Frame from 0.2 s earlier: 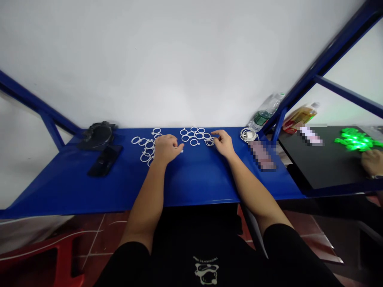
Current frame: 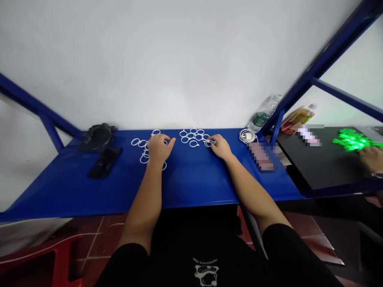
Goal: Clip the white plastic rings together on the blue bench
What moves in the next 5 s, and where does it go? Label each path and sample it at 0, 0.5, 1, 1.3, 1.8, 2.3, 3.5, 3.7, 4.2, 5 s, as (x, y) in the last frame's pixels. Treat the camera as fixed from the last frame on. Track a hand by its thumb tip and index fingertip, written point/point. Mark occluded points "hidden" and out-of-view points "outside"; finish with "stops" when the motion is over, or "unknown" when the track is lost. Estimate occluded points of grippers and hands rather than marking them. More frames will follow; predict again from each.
white plastic ring: (208, 143) (209, 143) (195, 150) (194, 152) hidden hidden hidden hidden hidden hidden
white plastic ring: hidden hidden (210, 140) (210, 140) (208, 142) (208, 143) (197, 156) (194, 153) hidden hidden
white plastic ring: hidden hidden hidden hidden hidden hidden hidden hidden (206, 144) (195, 152)
left hand: (175, 138)/(170, 141) (199, 154)/(199, 146) (191, 148)/(196, 146) (189, 150)/(193, 150) (173, 144)/(177, 142) (191, 149)/(191, 146) (198, 153)/(197, 156) (193, 148)/(195, 148) (174, 142)/(169, 143) (195, 148)/(195, 150)
right hand: (213, 143)/(207, 139) (207, 144)/(204, 143) (197, 154)/(195, 155) (197, 157)/(194, 158) (205, 144)/(203, 142) (210, 144)/(206, 141) (202, 153)/(200, 154) (205, 150)/(199, 144) (212, 146)/(206, 140) (199, 149)/(197, 149)

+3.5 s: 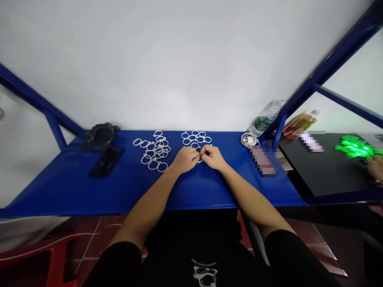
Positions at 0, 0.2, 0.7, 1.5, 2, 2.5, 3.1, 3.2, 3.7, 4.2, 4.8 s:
white plastic ring: hidden hidden (207, 147) (197, 154) hidden hidden hidden hidden hidden hidden hidden
white plastic ring: (195, 146) (195, 146) (195, 146) (195, 146) (195, 146) (200, 149) (197, 156) (198, 157) hidden hidden hidden
white plastic ring: (208, 140) (208, 140) (208, 140) (208, 140) (208, 140) (208, 140) (208, 140) (208, 140) (206, 146) (202, 149) (202, 150)
left hand: (200, 155)/(199, 159) (195, 151)/(196, 151) (176, 144)/(171, 145) (197, 150)/(196, 153) (192, 148)/(187, 153) (195, 152)/(194, 148) (200, 160)/(199, 160) (200, 159)/(200, 160) (197, 152)/(199, 150) (195, 152)/(198, 152) (191, 151)/(198, 149)
right hand: (203, 155)/(202, 156) (207, 153)/(201, 147) (214, 149)/(207, 143) (201, 151)/(199, 152) (204, 152)/(197, 145) (203, 153)/(198, 152) (208, 146)/(204, 141) (209, 146)/(205, 139) (205, 147)/(203, 146) (203, 151)/(201, 151) (203, 151)/(200, 151)

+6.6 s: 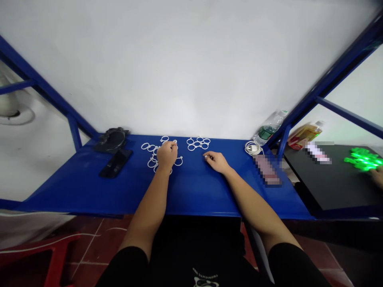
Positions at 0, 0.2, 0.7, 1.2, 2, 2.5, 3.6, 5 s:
white plastic ring: (205, 147) (205, 147) (205, 147) (205, 147) (202, 154) (203, 160) hidden hidden
white plastic ring: (206, 141) (206, 141) (206, 141) (206, 141) (206, 141) (206, 141) (206, 150) (202, 158)
left hand: (173, 146)/(176, 144) (178, 146)/(182, 145) (201, 159)/(204, 153) (190, 150)/(186, 155) (199, 156)/(202, 153) (200, 159)/(202, 159) (179, 149)/(183, 152) (202, 156)/(204, 157)
right hand: (206, 157)/(203, 156) (207, 156)/(204, 156) (210, 158)/(206, 161) (210, 154)/(206, 144) (205, 156)/(203, 154) (204, 157)/(203, 158) (206, 153)/(204, 149) (207, 157)/(201, 155)

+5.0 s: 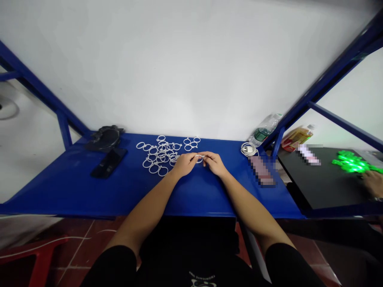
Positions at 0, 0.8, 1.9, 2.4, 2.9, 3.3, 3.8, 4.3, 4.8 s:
white plastic ring: (187, 141) (187, 141) (187, 141) (187, 141) (202, 154) (200, 160) (200, 159) (198, 155) (195, 151)
white plastic ring: (194, 144) (194, 144) (194, 144) (194, 144) hidden hidden hidden (201, 160) (200, 161)
white plastic ring: (197, 140) (197, 140) (197, 140) (198, 139) (211, 149) hidden hidden hidden hidden
left hand: (198, 156)/(201, 158) (197, 157)/(195, 150) (188, 154)/(193, 157) (177, 150)/(180, 150) (190, 154)/(190, 154) (198, 161)/(200, 155) (195, 154)/(199, 151) (194, 153)/(197, 152) (191, 150)/(193, 149)
right hand: (204, 157)/(198, 156) (212, 148)/(212, 145) (201, 155)/(199, 153) (192, 145)/(190, 139) (203, 159)/(204, 155) (208, 162)/(202, 163) (201, 164)/(198, 161) (199, 162)/(196, 158) (199, 157)/(201, 148)

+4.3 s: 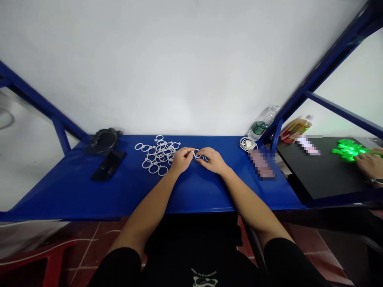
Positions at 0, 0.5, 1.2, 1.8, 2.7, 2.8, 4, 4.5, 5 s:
white plastic ring: (196, 153) (192, 149) (190, 152) (167, 138) hidden hidden hidden hidden hidden
white plastic ring: (200, 157) (199, 158) (205, 152) (203, 150) (199, 156) (199, 155) (202, 160) (200, 161) (181, 144)
left hand: (192, 151)/(196, 150) (189, 149)/(191, 146) (185, 150)/(190, 151) (164, 143)/(169, 142) (196, 155)/(198, 152) (196, 155)/(198, 154) (201, 161)/(203, 154) (200, 157)/(198, 162) (182, 145)/(183, 143)
right hand: (198, 159)/(195, 155) (198, 154)/(199, 146) (204, 150)/(202, 148) (204, 149)/(201, 148) (204, 154)/(199, 155) (204, 155)/(200, 156) (204, 159)/(203, 160) (203, 157)/(200, 157) (205, 152)/(201, 144)

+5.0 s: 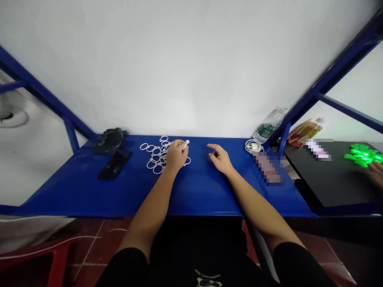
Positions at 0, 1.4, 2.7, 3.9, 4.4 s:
left hand: (187, 146)/(188, 145) (182, 152)/(179, 149) (203, 157)/(202, 157) (186, 150)/(184, 142) (181, 149)/(181, 150)
right hand: (210, 154)/(206, 146) (204, 163)/(200, 159) (204, 156)/(204, 156) (210, 153)/(208, 152) (210, 154)/(209, 151)

